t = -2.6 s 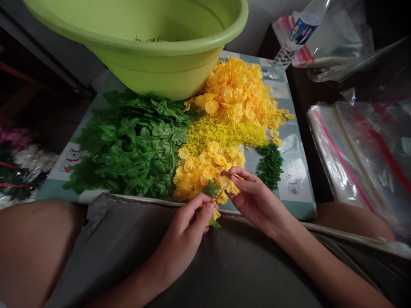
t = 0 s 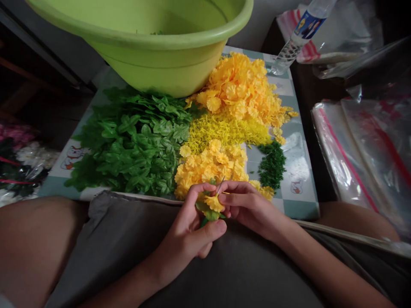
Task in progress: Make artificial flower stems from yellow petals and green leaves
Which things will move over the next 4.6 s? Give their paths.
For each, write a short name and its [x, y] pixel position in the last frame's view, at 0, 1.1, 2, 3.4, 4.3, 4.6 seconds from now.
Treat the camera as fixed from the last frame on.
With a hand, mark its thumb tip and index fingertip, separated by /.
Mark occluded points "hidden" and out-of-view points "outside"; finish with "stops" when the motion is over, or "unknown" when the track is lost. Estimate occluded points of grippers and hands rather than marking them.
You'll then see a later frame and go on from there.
artificial flower stem with yellow blossoms and leaves: [209, 211] [210, 211] [202, 211] [195, 206] [214, 209] [214, 210]
small green fabric leaf: [212, 188] [212, 188] hidden hidden [219, 183] [217, 186]
left hand: [226, 217]/[216, 194] [212, 195]/[208, 211] [204, 196]/[208, 209] [196, 189]/[201, 198] [217, 199]/[214, 211] [218, 198]/[215, 210]
right hand: [218, 198]/[220, 198] [225, 192]/[222, 190] [216, 188]/[210, 183] [213, 192]/[207, 189] [226, 180]/[229, 180] [228, 187]/[226, 187]

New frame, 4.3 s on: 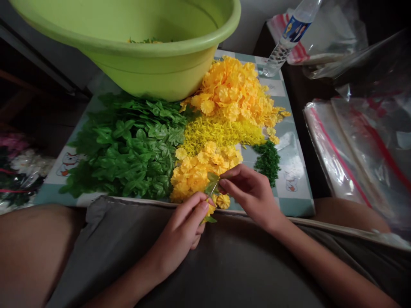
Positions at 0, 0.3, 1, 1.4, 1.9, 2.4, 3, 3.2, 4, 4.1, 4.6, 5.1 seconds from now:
artificial flower stem with yellow blossoms and leaves: [209, 210] [209, 211] [200, 209] [201, 215] [208, 214] [207, 214] [211, 215] [212, 217] stops
small green fabric leaf: [213, 184] [211, 187] [208, 205] [210, 216] hidden hidden hidden hidden hidden hidden hidden hidden
small dark green plastic connector: hidden hidden hidden hidden hidden hidden hidden [227, 191] [232, 196] [232, 196] [232, 198] [224, 201]
left hand: [212, 200]/[209, 212] [213, 199]/[211, 211] [207, 215]/[205, 201] [212, 226]/[206, 194] [208, 204]/[213, 211] [208, 203]/[212, 212] [214, 204]/[218, 211] [216, 206]/[220, 215] [215, 207]/[219, 217] [215, 208]/[220, 217] [215, 210]/[221, 220] [215, 208]/[219, 217]
right hand: [220, 181]/[223, 181] [222, 188]/[221, 188] [219, 211]/[215, 199] [210, 219]/[209, 210] [265, 167]/[257, 168] [253, 171]/[247, 171] [238, 177]/[240, 178] [230, 192]/[238, 192] [232, 199]/[241, 205] [232, 198]/[241, 205] [232, 200]/[242, 206] [230, 202]/[236, 208]

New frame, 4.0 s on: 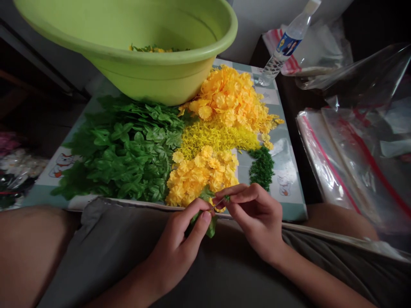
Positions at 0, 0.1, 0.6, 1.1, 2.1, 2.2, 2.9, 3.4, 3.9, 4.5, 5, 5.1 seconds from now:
artificial flower stem with yellow blossoms and leaves: [207, 222] [207, 221] [209, 223] [208, 222] [199, 227] [199, 228] [199, 233] [198, 234] [198, 233] [201, 224] stops
small dark green plastic connector: [227, 199] [227, 199] [226, 202] [219, 204] hidden hidden hidden hidden hidden hidden hidden hidden
left hand: [211, 211]/[214, 221] [210, 211]/[215, 221] [210, 213]/[216, 223] [210, 211]/[214, 220] [203, 217]/[203, 216] [203, 219]/[202, 216] [204, 221]/[199, 225] [203, 223]/[197, 224] [203, 223]/[196, 224] [199, 208]/[202, 218] [201, 208]/[204, 220] [201, 210]/[204, 221]
right hand: [227, 202]/[235, 209] [227, 202]/[235, 208] [227, 203]/[236, 209] [225, 206]/[230, 212] [205, 227]/[206, 226] [204, 227]/[206, 226] [204, 229]/[207, 228] [202, 230]/[206, 232] [200, 233]/[205, 232] [247, 155]/[240, 153] [245, 156]/[236, 153] [245, 156]/[236, 153]

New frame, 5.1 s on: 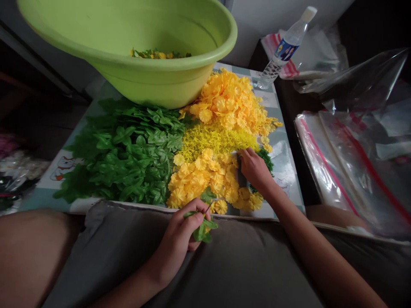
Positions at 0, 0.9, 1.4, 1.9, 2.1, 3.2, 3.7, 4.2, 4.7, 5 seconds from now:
artificial flower stem with yellow blossoms and leaves: [204, 228] [205, 222] [210, 223] [212, 226] [212, 226] [206, 223] [206, 222] [207, 221] stops
yellow fabric petal: hidden hidden hidden hidden hidden hidden [226, 161] [219, 183] [220, 187] [223, 192]
left hand: [204, 213]/[206, 224] [206, 208]/[208, 218] [211, 211]/[214, 216] [214, 213]/[218, 221] [214, 213]/[218, 220] [213, 206]/[208, 222] [213, 208]/[207, 219] [211, 206]/[209, 216] stops
right hand: [245, 158]/[237, 155] [233, 164]/[229, 169] [223, 191]/[221, 194] [227, 189]/[224, 196] [229, 190]/[225, 195] [223, 187]/[225, 187] [237, 160]/[238, 165] [226, 184]/[229, 173] [229, 193]/[229, 182] [229, 196]/[226, 185]

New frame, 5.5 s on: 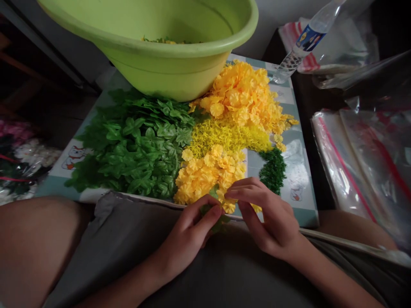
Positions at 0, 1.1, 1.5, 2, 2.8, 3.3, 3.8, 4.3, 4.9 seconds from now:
artificial flower stem with yellow blossoms and leaves: [215, 217] [205, 209] [216, 216] [216, 216] [222, 226] [219, 221] [214, 215] [216, 219] [210, 213]
yellow fabric petal: [225, 198] [206, 204] hidden hidden hidden hidden hidden hidden hidden
yellow fabric petal: hidden hidden hidden hidden [237, 185] [233, 189] [236, 189] [226, 204] [221, 211]
left hand: [225, 205]/[221, 217] [199, 193]/[208, 187] [216, 202]/[219, 206] [216, 201]/[219, 207] [227, 214]/[236, 199] [221, 208]/[228, 189] [217, 202]/[217, 208] [220, 207]/[221, 215] [227, 219]/[221, 202]
right hand: [241, 208]/[227, 197] [257, 185]/[246, 184] [232, 175]/[233, 168] [246, 164]/[241, 166] [232, 189]/[232, 179] [231, 187]/[232, 176] [239, 186]/[240, 183] [231, 196]/[228, 197] [224, 216]/[222, 208]

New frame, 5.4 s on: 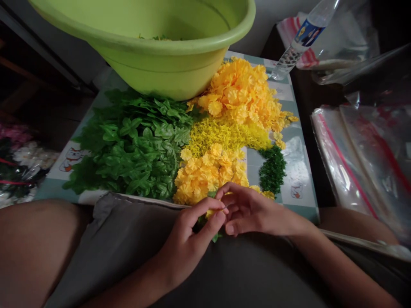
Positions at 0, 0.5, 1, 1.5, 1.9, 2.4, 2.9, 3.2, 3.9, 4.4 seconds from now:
artificial flower stem with yellow blossoms and leaves: [211, 223] [213, 222] [196, 207] [198, 208] [199, 207] [200, 206] [200, 208] [200, 207] [214, 216] [216, 222]
small green fabric leaf: hidden [215, 194] [215, 194] [219, 189] [221, 185] [225, 180] [232, 192] [228, 197] [248, 192] [240, 201]
left hand: [225, 210]/[230, 216] [218, 203]/[216, 217] [196, 188]/[200, 198] [197, 190]/[201, 200] [199, 190]/[201, 199] [199, 188]/[202, 198] [200, 190]/[204, 199] [201, 189]/[204, 199] [223, 205]/[225, 214] [226, 211]/[226, 223]
right hand: [225, 223]/[220, 202] [244, 168]/[244, 169] [223, 188]/[222, 188] [213, 196]/[217, 191] [221, 187]/[220, 190] [228, 180]/[224, 174] [237, 166]/[224, 179] [232, 193]/[221, 175] [246, 186]/[239, 157] [237, 195]/[231, 163]

